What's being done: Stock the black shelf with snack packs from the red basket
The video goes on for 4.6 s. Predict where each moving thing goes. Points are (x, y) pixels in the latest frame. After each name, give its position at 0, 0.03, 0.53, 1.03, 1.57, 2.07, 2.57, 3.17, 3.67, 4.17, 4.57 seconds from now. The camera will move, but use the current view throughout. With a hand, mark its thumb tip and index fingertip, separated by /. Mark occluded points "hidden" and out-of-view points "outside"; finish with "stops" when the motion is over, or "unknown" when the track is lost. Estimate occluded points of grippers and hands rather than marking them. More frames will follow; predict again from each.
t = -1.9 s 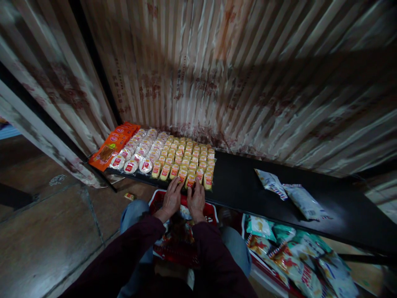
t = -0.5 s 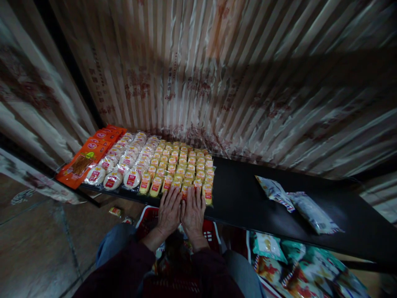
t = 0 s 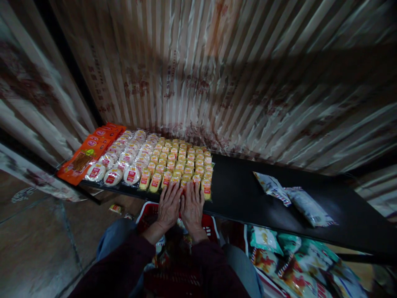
left hand: (178, 200)/(183, 188) (178, 200)/(183, 188) (179, 202)/(182, 189) (177, 206)/(182, 192) (170, 225)/(176, 225) unknown
right hand: (184, 196)/(187, 182) (184, 197)/(187, 182) (185, 201)/(187, 187) (189, 225)/(188, 210) (179, 234)/(174, 234) (177, 238)/(172, 235) (179, 236)/(177, 233) (180, 242)/(181, 229) (180, 244)/(180, 230) (183, 241)/(183, 229) (184, 242)/(183, 229)

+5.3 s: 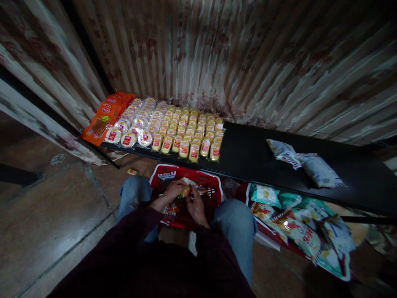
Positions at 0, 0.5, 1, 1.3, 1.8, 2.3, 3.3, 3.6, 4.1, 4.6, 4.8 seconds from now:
yellow cake pack with red label: (185, 192) (187, 188) (190, 189) (191, 188) (191, 187) (194, 186) (197, 183) (200, 178) (206, 164) (209, 155) (207, 155)
left hand: (187, 188)/(188, 187) (183, 179)/(185, 184) (189, 188)/(189, 188) (189, 187)/(189, 188) (188, 189)/(189, 186) (188, 189)/(192, 184) (191, 187)/(194, 180) (194, 184)/(197, 176) (197, 173)/(204, 166) (202, 165)/(206, 157) (201, 165)/(206, 158)
right hand: (188, 197)/(190, 185) (185, 194)/(187, 193) (187, 192)/(190, 192) (187, 192)/(192, 190) (188, 191)/(192, 189) (194, 193)/(196, 188) (198, 190)/(200, 184) (202, 184)/(205, 178) (209, 170)/(213, 165) (209, 161)/(213, 155) (209, 160)/(212, 154)

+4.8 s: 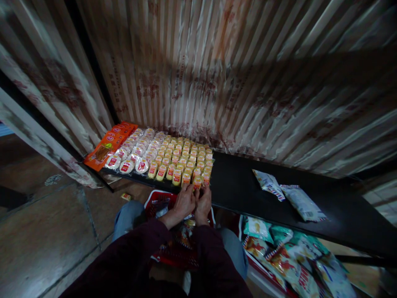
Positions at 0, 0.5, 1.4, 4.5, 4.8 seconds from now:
left hand: (191, 194)/(196, 187) (188, 192)/(190, 180) (187, 191)/(190, 180) (177, 229)/(177, 220) (178, 230)/(177, 219)
right hand: (198, 190)/(202, 183) (198, 189)/(200, 183) (192, 185)/(198, 174) (181, 227)/(182, 222) (180, 227)/(181, 222)

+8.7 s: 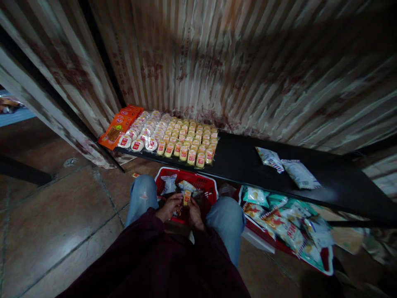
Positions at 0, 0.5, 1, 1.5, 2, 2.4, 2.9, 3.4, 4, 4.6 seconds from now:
yellow cake pack with red label: (187, 199) (184, 198) (186, 193) (184, 180) (185, 175) (204, 168) (212, 160) stops
left hand: (182, 201)/(182, 196) (185, 200)/(182, 198) (186, 197)/(184, 193) (183, 185)/(183, 180) (184, 180)/(184, 175) (200, 174)/(201, 166) (206, 171)/(212, 162) (208, 171)/(215, 163) (208, 169)/(214, 160) (210, 167)/(214, 158)
right hand: (188, 200)/(187, 197) (187, 199)/(187, 196) (187, 198)/(188, 193) (185, 186)/(186, 181) (186, 182)/(188, 177) (205, 173)/(207, 169) (213, 164)/(214, 162) (214, 165)/(214, 163) (225, 144)/(224, 144) (222, 141)/(221, 138)

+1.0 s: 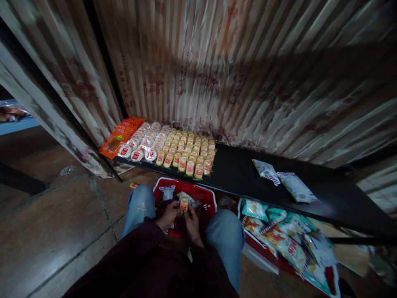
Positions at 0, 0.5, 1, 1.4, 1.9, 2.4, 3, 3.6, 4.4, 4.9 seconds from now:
yellow cake pack with red label: (184, 204) (182, 191) (184, 187) (202, 180) (208, 172) (208, 172) (207, 174) stops
left hand: (184, 209)/(182, 205) (181, 196)/(181, 191) (182, 192)/(183, 186) (198, 185)/(199, 177) (203, 182)/(209, 173) (206, 182)/(212, 174) (206, 180)/(211, 171) stops
right hand: (185, 210)/(186, 205) (183, 197)/(184, 192) (184, 193)/(186, 188) (203, 184)/(205, 180) (211, 176)/(212, 173) (212, 176)/(211, 174) (221, 156)/(222, 155) (219, 153)/(218, 150) (219, 144)/(217, 143) (217, 140)/(213, 141)

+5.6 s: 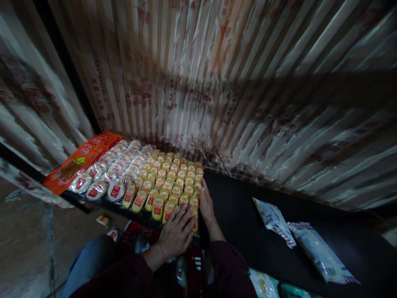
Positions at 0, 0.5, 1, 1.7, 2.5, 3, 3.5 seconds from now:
yellow cake pack with red label: (194, 221) (194, 207) (193, 207) (190, 218) stops
white snack bag with striped edge: hidden hidden hidden hidden (135, 261) (146, 266) (154, 271)
left hand: (193, 232)/(197, 217) (186, 230)/(193, 213) (182, 233)/(189, 216) (154, 234)/(163, 218) (139, 278)/(138, 274) (141, 259)/(137, 256) (149, 265)/(153, 250)
right hand: (204, 187)/(203, 178) (195, 215)/(199, 199) (194, 216)/(198, 200) (185, 231)/(194, 213) (180, 270)/(185, 265) (173, 279)/(177, 271) (174, 280)/(178, 275)

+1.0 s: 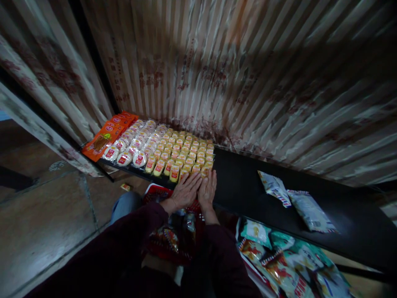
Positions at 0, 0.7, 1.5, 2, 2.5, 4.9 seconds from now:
yellow cake pack with red label: (205, 175) (202, 183) stops
white snack bag with striped edge: hidden hidden (157, 212) (166, 216) (172, 220) hidden
left hand: (195, 192)/(201, 180) (173, 191)/(180, 181) (161, 223)/(160, 221) (161, 211)/(158, 210) (168, 216)/(170, 207) unknown
right hand: (205, 180)/(208, 170) (198, 189)/(206, 177) (191, 221)/(195, 219) (186, 226)/(189, 222) (186, 227)/(189, 225) (182, 216)/(183, 210)

